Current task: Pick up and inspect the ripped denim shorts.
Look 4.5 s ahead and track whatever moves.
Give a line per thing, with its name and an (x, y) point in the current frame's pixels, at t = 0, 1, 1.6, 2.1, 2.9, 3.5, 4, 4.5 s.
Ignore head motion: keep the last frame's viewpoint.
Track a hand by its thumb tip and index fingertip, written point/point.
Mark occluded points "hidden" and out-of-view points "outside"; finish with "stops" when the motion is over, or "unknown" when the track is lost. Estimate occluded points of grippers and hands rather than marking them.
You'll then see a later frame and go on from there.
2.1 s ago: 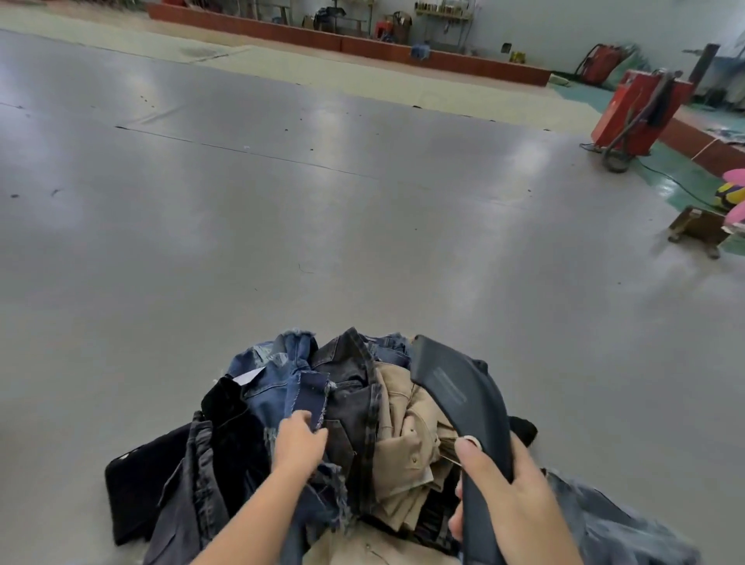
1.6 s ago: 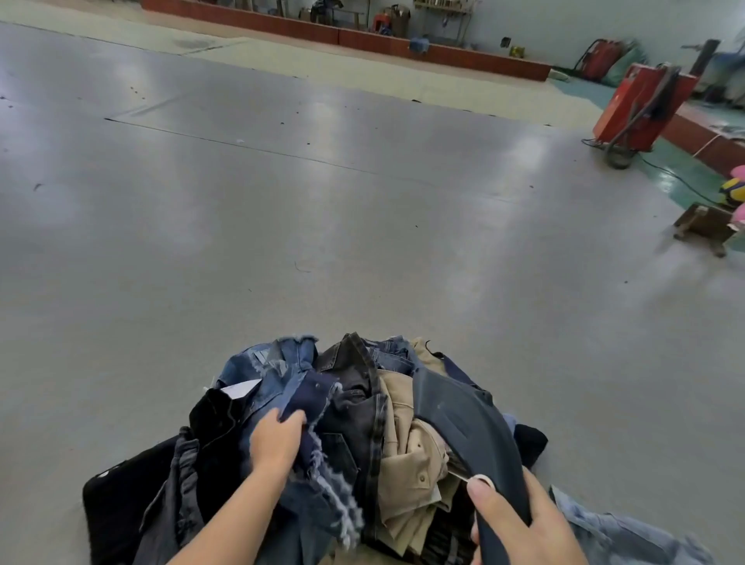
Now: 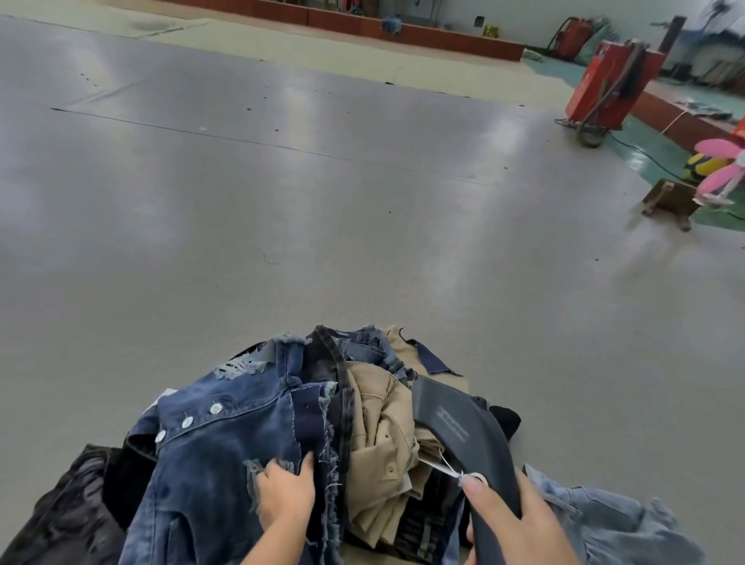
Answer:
ripped blue denim shorts: (239, 448) (299, 530) (305, 539) (299, 547) (295, 530) (287, 523) (295, 513) (300, 517)
dark gray nozzle with ribbed hose: (477, 448) hidden (487, 494) (440, 523) (473, 533) (452, 527) outside (478, 468)
left hand: (309, 453)/(278, 468) (284, 437)/(309, 441) (298, 441)/(316, 445) (313, 451)/(327, 433) (304, 513)/(329, 516) (333, 455)/(342, 478) (312, 443)/(331, 459) (327, 458)/(343, 479)

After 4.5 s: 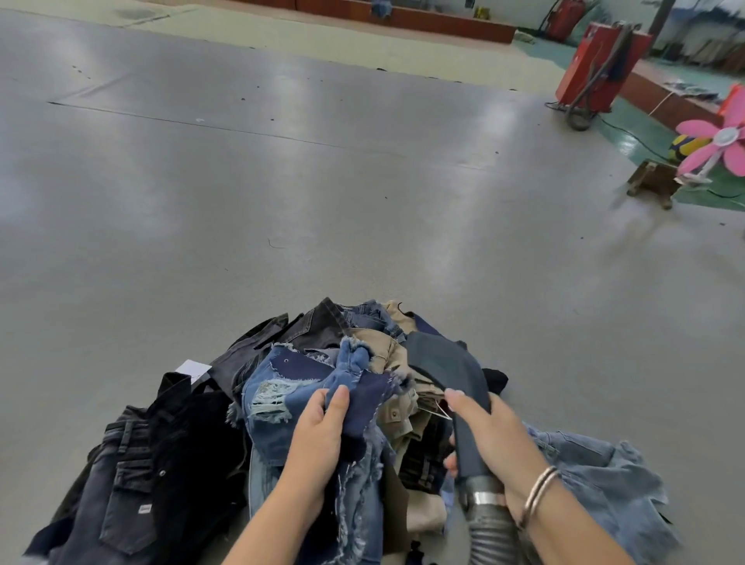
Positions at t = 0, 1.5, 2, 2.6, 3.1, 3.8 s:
ripped blue denim shorts: (326, 431) (349, 433) (346, 436) (350, 436) (335, 433) (334, 442)
dark gray nozzle with ribbed hose: (463, 384) (470, 397) (432, 415) (463, 380) (471, 416) (442, 388)
left hand: (346, 388)/(358, 405) (347, 380)/(337, 384) (344, 374)/(337, 378) (368, 386)/(356, 384) (322, 377)/(325, 341) (351, 400)/(354, 363)
right hand: (441, 390)/(446, 399) (451, 421)/(455, 425) (413, 422)/(417, 424) (438, 398)/(442, 403) (460, 454)/(449, 433) (431, 417)/(433, 407)

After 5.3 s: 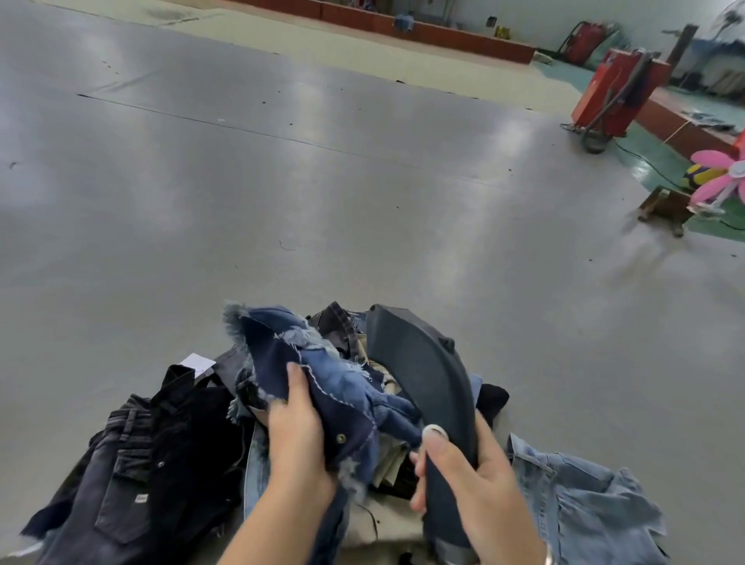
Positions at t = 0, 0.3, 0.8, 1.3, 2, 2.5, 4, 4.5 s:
ripped blue denim shorts: (332, 408) (279, 382) (321, 407) (317, 404) (339, 413) (316, 384) (369, 425) (354, 451)
dark gray nozzle with ribbed hose: (440, 384) (435, 433) (427, 390) (424, 418) (433, 396) (453, 416) (475, 374) (455, 419)
left hand: (290, 358)/(311, 360) (258, 321)/(271, 330) (298, 333)/(303, 323) (297, 330)/(298, 321) (317, 334)/(321, 329) (322, 344)/(309, 310) (358, 388)/(360, 364) (331, 390)/(341, 396)
right hand: (422, 436)/(425, 402) (443, 490)/(451, 414) (422, 460)/(417, 408) (430, 479)/(420, 420) (419, 446)/(419, 422) (432, 482)/(436, 441) (463, 416)/(459, 411) (439, 460)/(438, 436)

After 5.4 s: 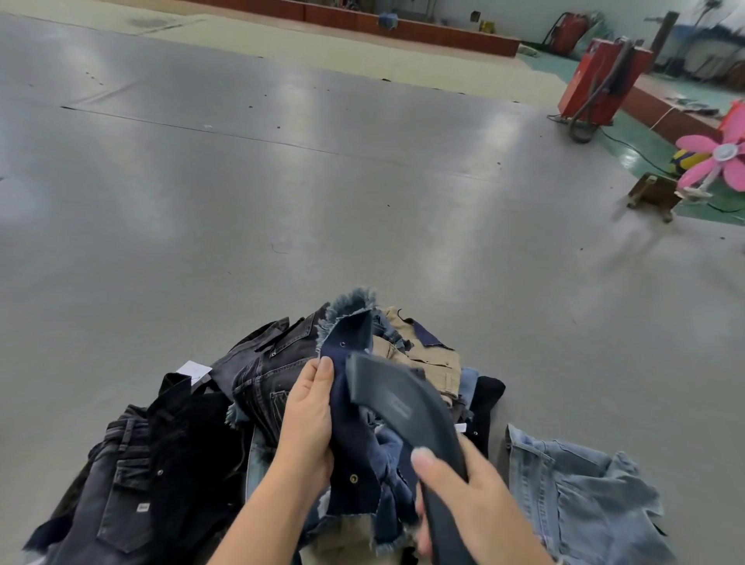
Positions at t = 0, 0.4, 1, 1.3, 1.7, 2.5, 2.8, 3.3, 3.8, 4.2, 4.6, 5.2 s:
ripped blue denim shorts: (355, 443) (353, 448) (365, 455) (362, 458) (367, 449) (339, 459) (359, 452) (343, 440) (349, 444) (352, 442) (334, 445) (352, 451)
dark gray nozzle with ribbed hose: (421, 419) (405, 441) (466, 363) (464, 361) (449, 379) (391, 415) (440, 365) (466, 370) (422, 375) (464, 345) (391, 412) (411, 359)
left hand: (331, 358)/(343, 360) (331, 350)/(356, 372) (330, 391)/(337, 392) (362, 372)/(371, 400) (329, 358)/(341, 378) (300, 345)/(322, 344) (336, 350)/(347, 362) (297, 336)/(318, 346) (313, 342)/(326, 349) (331, 354)/(338, 370) (294, 333)/(309, 342) (314, 344)/(329, 355)
right hand: (402, 450)/(406, 435) (392, 483)/(398, 448) (447, 384)/(447, 393) (446, 381)/(446, 386) (442, 414)/(434, 399) (385, 459)/(382, 421) (427, 393)/(426, 396) (452, 407)/(457, 414) (414, 401)/(410, 390) (450, 373)/(443, 390) (385, 453)/(379, 418) (397, 398)/(395, 380)

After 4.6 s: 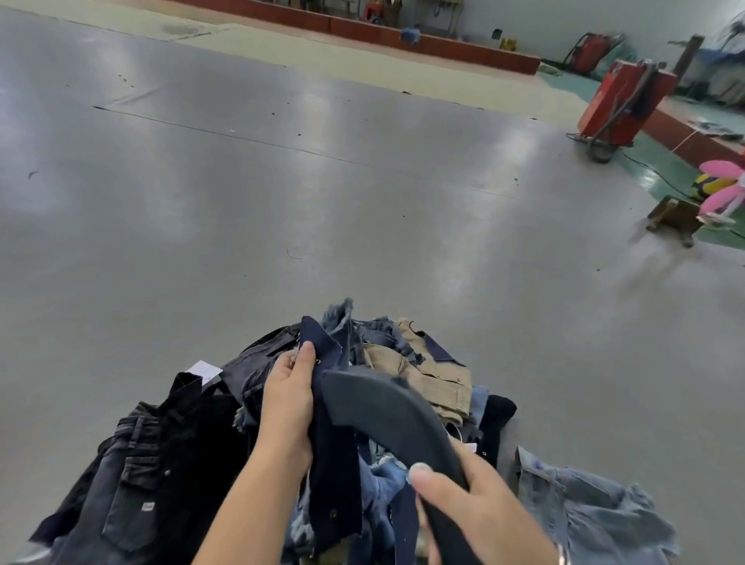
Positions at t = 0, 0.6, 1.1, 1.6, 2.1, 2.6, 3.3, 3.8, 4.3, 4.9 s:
ripped blue denim shorts: (347, 460) (364, 467) (339, 455) (336, 465) (383, 461) (393, 450) (370, 461) (362, 459) (365, 470) (370, 471)
dark gray nozzle with ribbed hose: (410, 431) (432, 378) (429, 412) (412, 436) (448, 359) (475, 351) (458, 395) (419, 409) (429, 424) (439, 419)
left hand: (312, 342)/(327, 352) (331, 355)/(346, 366) (273, 346)/(296, 356) (298, 353)/(319, 359) (392, 381)/(382, 377) (415, 396)/(393, 344) (361, 351)/(363, 372) (347, 344)/(360, 350) (329, 335)/(357, 350) (335, 337)/(372, 361)
right hand: (404, 474)/(397, 436) (419, 418)/(415, 399) (418, 470)/(416, 420) (407, 481)/(409, 432) (427, 402)/(419, 381) (454, 378)/(449, 386) (446, 425)/(449, 420) (400, 439)/(407, 428) (416, 454)/(422, 444) (429, 457)/(433, 442)

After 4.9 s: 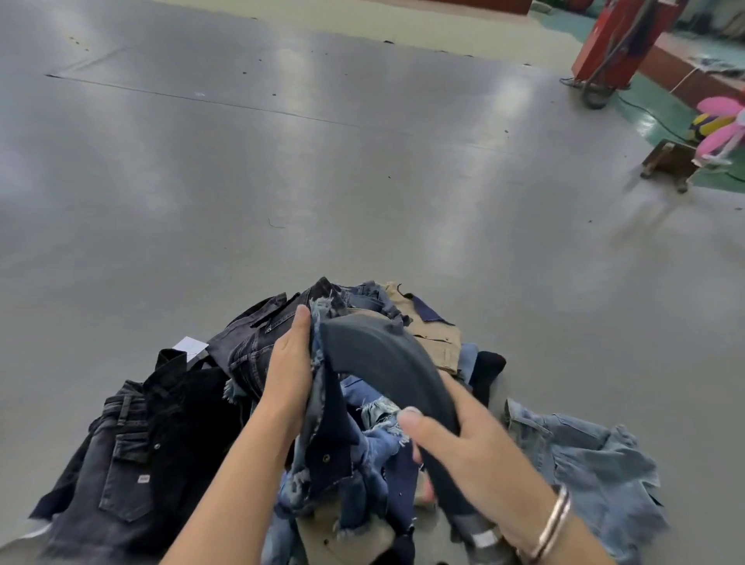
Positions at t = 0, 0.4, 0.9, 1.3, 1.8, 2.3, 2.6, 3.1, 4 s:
ripped blue denim shorts: (347, 431) (355, 429) (357, 431) (345, 414) (370, 414) (368, 421) (363, 426) (371, 433) (371, 442)
dark gray nozzle with ribbed hose: (407, 375) (450, 328) (459, 310) (436, 349) (435, 325) (433, 326) (425, 362) (434, 350) (442, 336)
left hand: (304, 300)/(345, 322) (309, 309)/(347, 332) (313, 302)/(349, 322) (306, 308)/(301, 302) (372, 335)/(372, 320) (363, 329)/(369, 320) (352, 321)/(365, 334) (367, 333)/(357, 357) (373, 343)/(370, 364)
right hand: (397, 413)/(402, 398) (429, 351)/(432, 350) (435, 334)/(440, 336) (429, 393)/(429, 374) (412, 355)/(417, 347) (416, 350)/(419, 351) (419, 393)/(417, 380) (424, 377)/(428, 385) (430, 361)/(432, 364)

